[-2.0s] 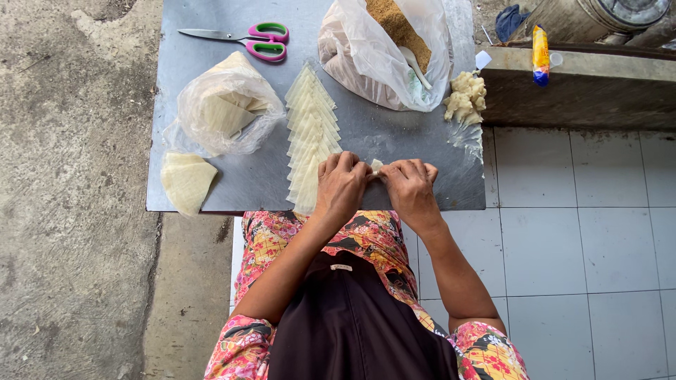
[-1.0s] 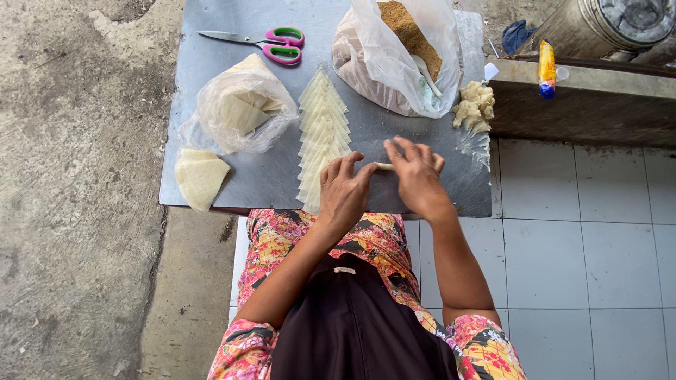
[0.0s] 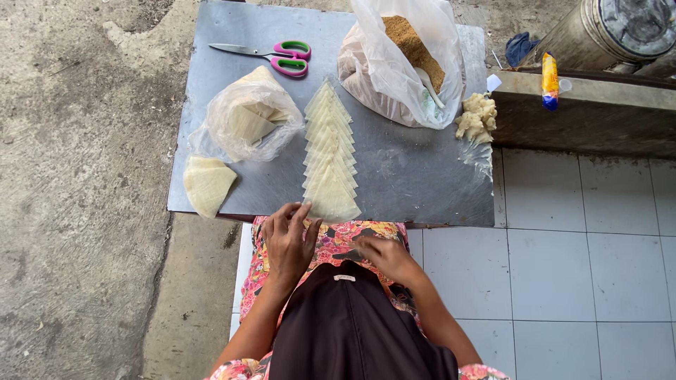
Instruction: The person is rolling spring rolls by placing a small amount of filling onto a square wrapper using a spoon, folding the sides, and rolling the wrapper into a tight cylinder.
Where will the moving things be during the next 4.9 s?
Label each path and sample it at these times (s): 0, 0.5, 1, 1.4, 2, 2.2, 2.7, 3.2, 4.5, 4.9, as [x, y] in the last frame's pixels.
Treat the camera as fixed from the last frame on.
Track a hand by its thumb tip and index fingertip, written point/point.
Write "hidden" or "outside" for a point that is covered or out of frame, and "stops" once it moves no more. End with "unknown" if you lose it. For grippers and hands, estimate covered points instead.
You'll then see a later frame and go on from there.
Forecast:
white plastic spoon: [429, 87] [429, 87] [429, 87] [429, 87] [429, 87] [428, 81] [431, 68] [433, 76] [394, 188] [393, 187]
pale spring roll wrapper: [333, 204] [333, 203] [355, 193] [410, 165] [388, 185] [386, 185] [382, 185] stops
left hand: [320, 220]/[308, 204] [319, 211]/[311, 204] [319, 207]/[312, 197] [344, 211]/[335, 199] [366, 202]/[371, 189] [367, 200]/[371, 188] [369, 204]/[369, 195] [369, 201]/[366, 192] [359, 198]/[358, 187] [360, 197]/[359, 186]
right hand: [360, 248]/[358, 240] [333, 238]/[339, 226] [370, 185]/[366, 179] [406, 176]/[407, 170] [408, 175]/[407, 168] [444, 106]/[448, 93] [447, 83]/[447, 75] [450, 89]/[448, 83] [420, 196]/[413, 190] [418, 197]/[413, 190]

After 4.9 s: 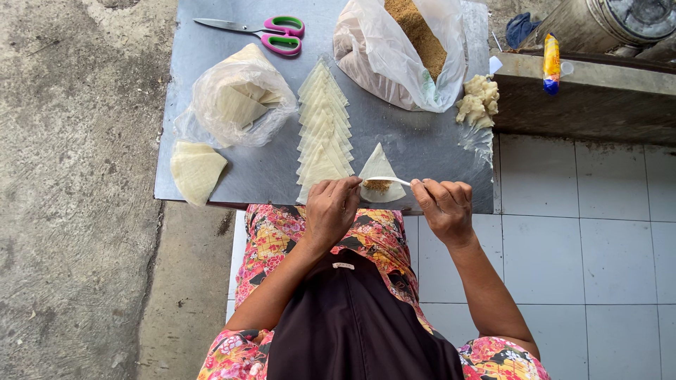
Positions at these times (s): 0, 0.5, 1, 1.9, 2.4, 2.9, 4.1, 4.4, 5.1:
white plastic spoon: [393, 180] [425, 142] [428, 61] stops
pale spring roll wrapper: [379, 177] [379, 175] [381, 176] [382, 176] [377, 172] [378, 169] [379, 164] stops
left hand: [358, 190]/[357, 179] [362, 190]/[362, 180] [366, 189]/[366, 179] [371, 194]/[371, 184] [371, 193]/[371, 183] [373, 202]/[373, 184] [374, 175]/[374, 164] [374, 175]/[369, 170] [374, 183]/[372, 177]
right hand: [417, 190]/[413, 183] [446, 158]/[443, 153] [438, 78]/[440, 61] [400, 196]/[401, 190] [382, 195]/[383, 186] [384, 203]/[382, 188] [383, 178]/[384, 168] [383, 180]/[385, 171] [382, 182]/[381, 176]

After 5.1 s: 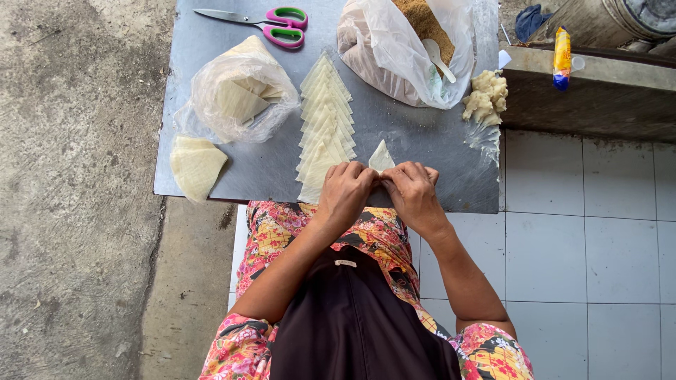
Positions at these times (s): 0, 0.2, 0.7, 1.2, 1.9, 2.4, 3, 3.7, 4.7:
pale spring roll wrapper: [381, 163] [379, 161] [380, 160] [379, 157] [379, 154] [378, 151] [372, 140] [379, 136] hidden
left hand: [375, 182]/[373, 177] [373, 176]/[368, 171] [371, 185]/[370, 172] [374, 171]/[370, 163] [374, 167]/[368, 160] [374, 161]/[372, 154] [353, 152]/[352, 142] [328, 187]/[325, 178] [317, 186]/[307, 178]
right hand: [383, 181]/[382, 175] [379, 183]/[383, 174] [383, 176]/[383, 169] [383, 172]/[383, 165] [383, 164]/[381, 158] [380, 160]/[380, 154] [388, 147]/[381, 123] [380, 143]/[384, 134] [323, 216]/[334, 194]

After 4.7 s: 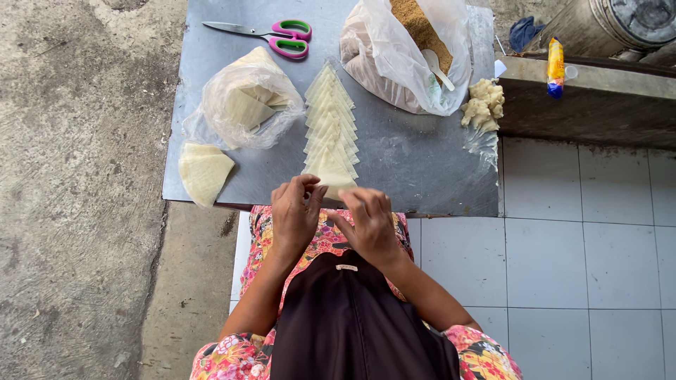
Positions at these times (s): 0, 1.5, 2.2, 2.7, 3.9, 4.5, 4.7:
white plastic spoon: [437, 69] [437, 69] [437, 69] [437, 69] [442, 71] [460, 76] [440, 108]
pale spring roll wrapper: [334, 186] [402, 168] [387, 182] [381, 182] stops
left hand: [324, 188]/[315, 180] [349, 193]/[343, 181] [361, 196]/[367, 188] [366, 198]/[367, 191] [364, 204]/[369, 196] [364, 205]/[366, 192] [359, 202]/[360, 191]
right hand: [330, 216]/[341, 195] [383, 180]/[379, 174] [401, 160]/[396, 139] [442, 119]/[448, 101] [455, 79]/[457, 77] [483, 89]/[479, 91] [466, 119]/[462, 118]

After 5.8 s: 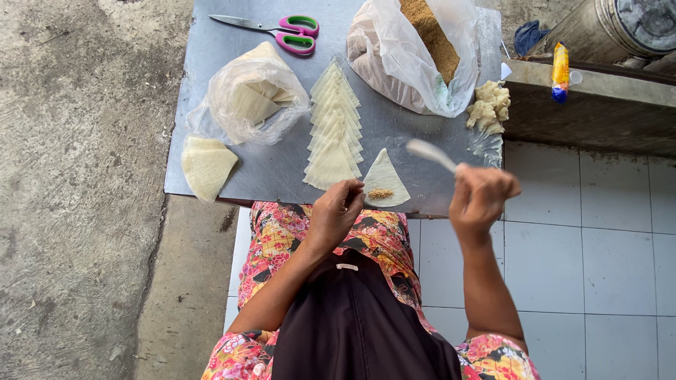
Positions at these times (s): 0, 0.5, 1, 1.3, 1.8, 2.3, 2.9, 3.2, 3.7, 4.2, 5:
white plastic spoon: [436, 156] [442, 71] hidden hidden hidden hidden hidden hidden hidden hidden hidden
pale spring roll wrapper: [384, 183] [385, 182] [386, 183] [387, 182] [386, 180] [383, 177] [381, 173] [381, 173] [382, 172] stops
left hand: [362, 195]/[360, 184] [371, 192]/[369, 185] [376, 197]/[375, 186] [376, 198]/[374, 185] [377, 199]/[375, 189] [377, 199]/[375, 189] [379, 201]/[377, 188] [380, 205]/[378, 189] [373, 200]/[377, 187] [378, 185]/[378, 175] [378, 187]/[374, 183]
right hand: [457, 174]/[459, 174] [449, 81]/[460, 57] [401, 206]/[410, 194] [400, 200]/[405, 194] [402, 198]/[408, 193] [395, 193]/[391, 187] [385, 201]/[385, 192] [389, 199]/[387, 192] [388, 201]/[388, 191] [389, 184]/[389, 176] [386, 186]/[385, 179]

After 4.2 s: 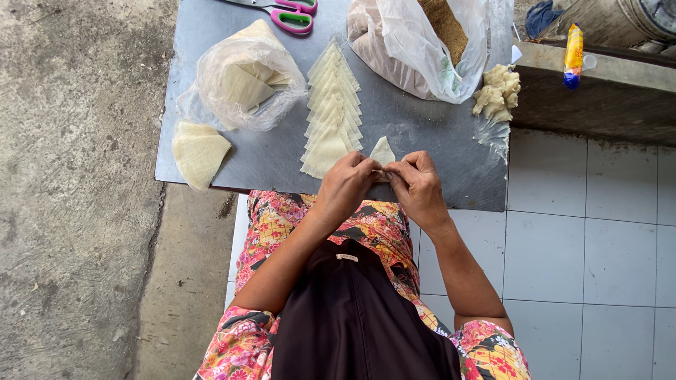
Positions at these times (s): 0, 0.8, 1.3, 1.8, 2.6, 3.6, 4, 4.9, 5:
left hand: [378, 176]/[377, 166] [378, 178]/[373, 174] [371, 175]/[371, 170] [374, 169]/[372, 162] [374, 165]/[371, 157] [376, 155]/[373, 147] [372, 162]/[372, 156] [371, 158]/[373, 147] [368, 175]/[369, 159]
right hand: [389, 175]/[388, 166] [385, 178]/[385, 170] [385, 174]/[386, 168] [383, 170]/[385, 163] [387, 165]/[387, 158] [386, 158]/[388, 152] [392, 171]/[388, 151] [387, 156]/[386, 145] [382, 169]/[384, 162]

